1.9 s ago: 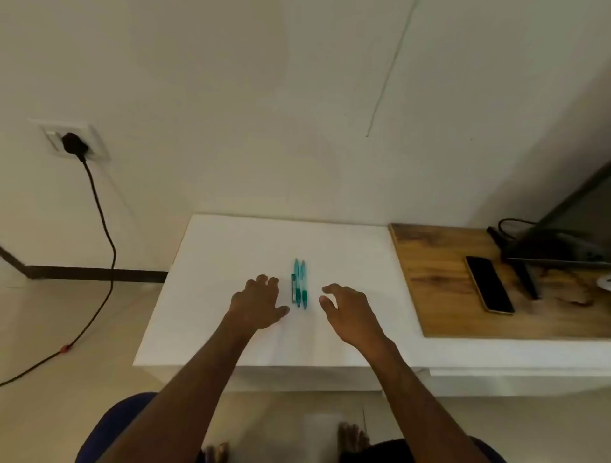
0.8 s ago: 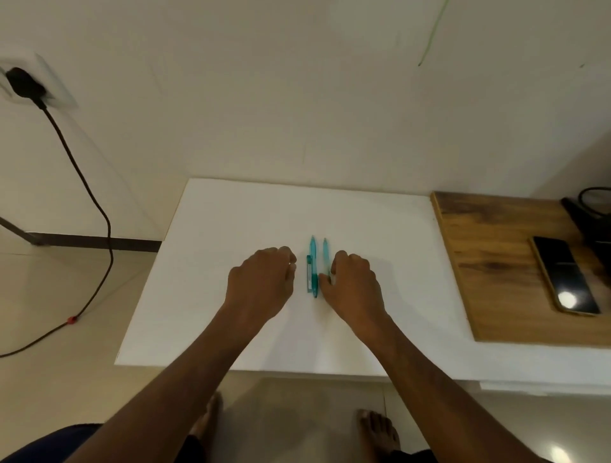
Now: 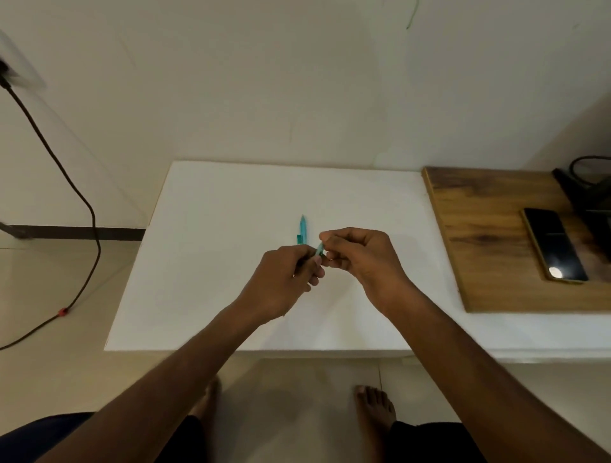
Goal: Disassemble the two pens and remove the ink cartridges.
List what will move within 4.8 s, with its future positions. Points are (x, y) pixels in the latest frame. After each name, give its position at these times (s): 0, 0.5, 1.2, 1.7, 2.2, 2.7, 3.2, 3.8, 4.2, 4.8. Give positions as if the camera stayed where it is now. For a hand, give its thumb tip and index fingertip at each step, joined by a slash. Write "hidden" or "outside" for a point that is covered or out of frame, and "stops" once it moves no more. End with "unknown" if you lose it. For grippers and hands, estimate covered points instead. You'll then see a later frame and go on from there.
light teal pen with green grip: (311, 261) (314, 267) (308, 290) (313, 291) (317, 289) (333, 307) stops
translucent teal refill tube: (299, 242) (299, 242) (299, 242) (299, 242) (299, 242) (299, 242) (299, 242) (307, 254) (299, 266) (302, 252)
dark green tube cap: (299, 238) (299, 238) (299, 238) (299, 238) (299, 238) (299, 238) (299, 238) hidden hidden (316, 244)
tiny grey pen plug: hidden (326, 249) (329, 254) hidden hidden hidden (359, 260) (359, 260) (359, 260) hidden
left hand: (317, 255)/(323, 264) (314, 259)/(326, 270) (320, 260)/(322, 263) (327, 263)/(325, 264) (330, 261)/(329, 264) (341, 281)/(331, 278) (344, 280)/(327, 282) (315, 261)/(303, 232) (305, 258)/(297, 247) (320, 248)/(317, 245)
right hand: (324, 239)/(322, 239) (354, 221)/(352, 226) (349, 251)/(358, 259) (333, 255)/(332, 256) (355, 224)/(357, 228) (353, 253)/(368, 262) (367, 222)/(373, 234) (362, 221)/(368, 234) (361, 222)/(369, 235) (319, 243)/(320, 242)

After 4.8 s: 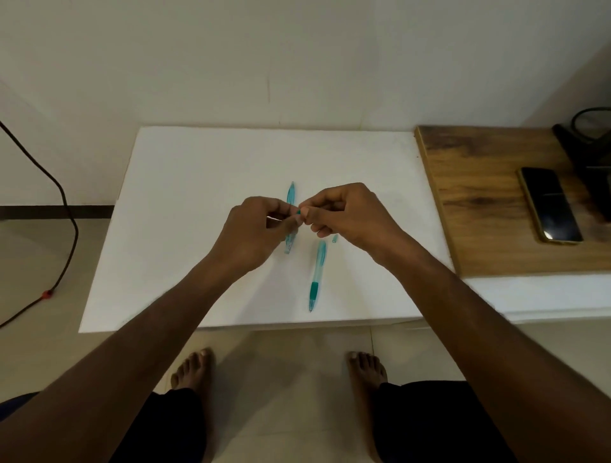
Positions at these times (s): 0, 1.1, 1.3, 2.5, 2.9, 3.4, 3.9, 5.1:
translucent teal refill tube: (281, 220) (291, 227) (294, 233) (318, 244) (338, 249) (335, 240) (331, 240) (290, 217)
left hand: (304, 216)/(300, 213) (315, 228)/(308, 222) (319, 234)/(311, 230) (350, 238)/(343, 232) (362, 252)/(357, 231) (354, 246)/(340, 233) (356, 242)/(343, 232) (308, 197)/(311, 203)
right hand: (302, 210)/(303, 209) (310, 217)/(313, 220) (313, 224)/(317, 226) (402, 193)/(349, 184) (393, 203)/(333, 191) (407, 190)/(338, 183) (405, 188)/(335, 183) (325, 208)/(321, 205)

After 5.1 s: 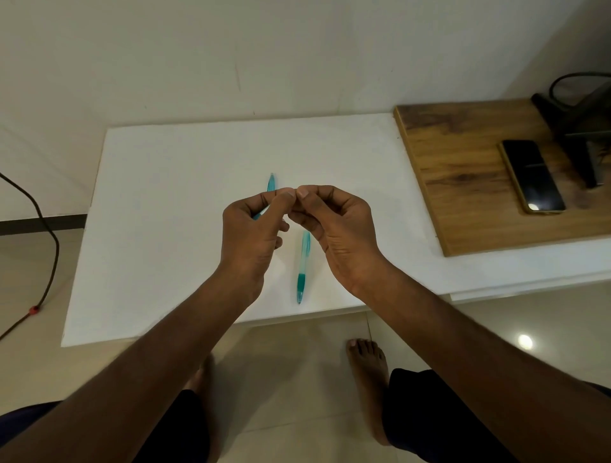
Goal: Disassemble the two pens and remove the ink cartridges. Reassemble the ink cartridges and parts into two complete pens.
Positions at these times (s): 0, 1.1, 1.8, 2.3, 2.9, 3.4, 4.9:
translucent teal refill tube: (266, 209) (267, 213) (269, 214) (271, 216) (275, 214) (265, 218) (254, 241)
thin dark refill: hidden (304, 193) (307, 189) (306, 193) (304, 194) (293, 197) (320, 177)
left hand: (285, 188)/(289, 194) (287, 194)/(286, 198) (291, 195)/(290, 201) (292, 199)/(292, 203) (289, 202)/(297, 201) (285, 198)/(289, 208) (244, 233)/(247, 244)
right hand: (303, 197)/(299, 195) (320, 191)/(314, 191) (333, 176)/(328, 177) (330, 180)/(325, 183) (314, 193)/(311, 194) (301, 204)/(298, 206) (340, 174)/(339, 179)

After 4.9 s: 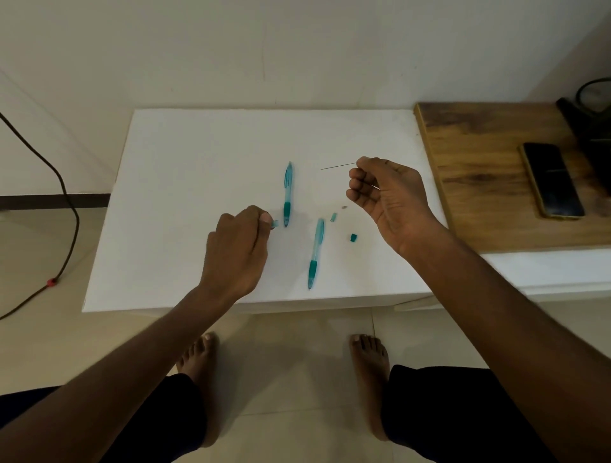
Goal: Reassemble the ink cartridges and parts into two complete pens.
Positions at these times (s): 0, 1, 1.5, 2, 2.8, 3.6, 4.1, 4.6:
light teal pen with green grip: (316, 253) (316, 253) (323, 235) (312, 200) (313, 204) (310, 203) (307, 200) (302, 196)
translucent teal refill tube: (270, 224) (256, 238) (256, 238) hidden hidden hidden hidden hidden
thin dark refill: (339, 166) (350, 177) (355, 177) (375, 162) (361, 170) hidden hidden hidden
left hand: (262, 215)/(263, 228) (344, 233)/(317, 226) (325, 230)/(311, 227) (322, 191)/(327, 185) (325, 193)/(330, 183) (320, 192)/(325, 184) (307, 189)/(320, 177) (307, 185)/(318, 177)
right hand: (359, 164)/(357, 169) (374, 173)/(369, 175) (384, 165)/(382, 169) (390, 155)/(379, 163) (374, 160)/(366, 169) (343, 181)/(339, 178) (342, 207)/(341, 201) (353, 159)/(348, 155)

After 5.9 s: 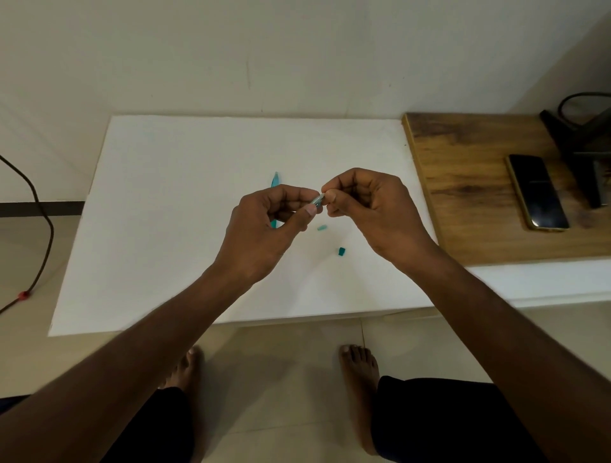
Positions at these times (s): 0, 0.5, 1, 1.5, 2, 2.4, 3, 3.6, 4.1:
light teal pen with green grip: (296, 217) (288, 225) (283, 223) (281, 217) (279, 218) (277, 211) (281, 212) stops
small translucent teal pen cap: (322, 228) (322, 228) (322, 228) (322, 228) (322, 228) (322, 228) (316, 210) (311, 189) (311, 190)
tiny grey pen plug: (324, 196) hidden hidden hidden hidden (300, 188) (302, 189) hidden hidden
left hand: (311, 205)/(314, 196) (314, 217)/(299, 180) (308, 218)/(302, 189) (305, 206)/(297, 183) (304, 206)/(298, 185) (292, 199)/(291, 192) (292, 203)/(293, 195) (298, 202)/(299, 195) (297, 201)/(297, 195)
right hand: (330, 194)/(326, 192) (326, 209)/(324, 208) (322, 207)/(318, 209) (317, 201)/(312, 195) (317, 193)/(316, 202) (329, 221)/(322, 210) (330, 182)/(334, 175) (318, 186)/(315, 182) (320, 187)/(316, 183)

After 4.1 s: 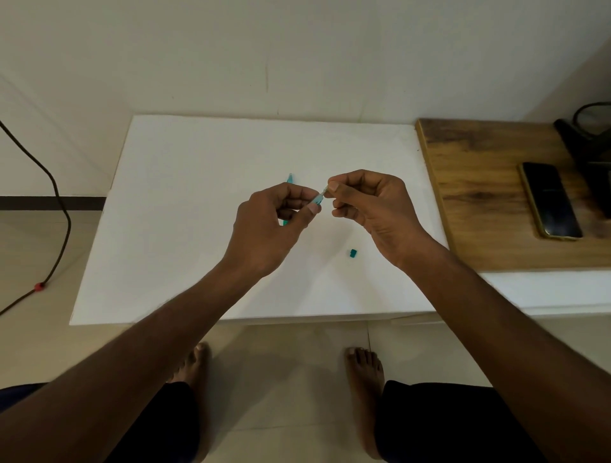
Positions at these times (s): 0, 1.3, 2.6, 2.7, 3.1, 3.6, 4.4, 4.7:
light teal pen with green grip: (299, 215) (361, 201) (330, 212) (318, 208) stops
teal pen with green grip: (288, 203) (288, 203) (288, 203) (288, 203) (288, 203) (288, 203) (287, 209) (279, 217)
translucent teal refill tube: hidden (261, 252) (265, 256) (263, 256) (272, 253) (268, 252) (246, 254) (247, 253)
left hand: (313, 203)/(313, 196) (282, 217)/(275, 212) (267, 264)/(263, 255) (266, 265)/(265, 254) (286, 254)/(286, 248) (282, 249)/(274, 245) (267, 236)/(247, 235) (271, 179)/(278, 192)
right hand: (335, 189)/(332, 186) (349, 174)/(354, 188) (338, 184)/(355, 187) (338, 181)/(351, 183) (299, 238)/(291, 241) (287, 237)/(286, 240) (280, 222)/(297, 211) (274, 237)/(287, 223)

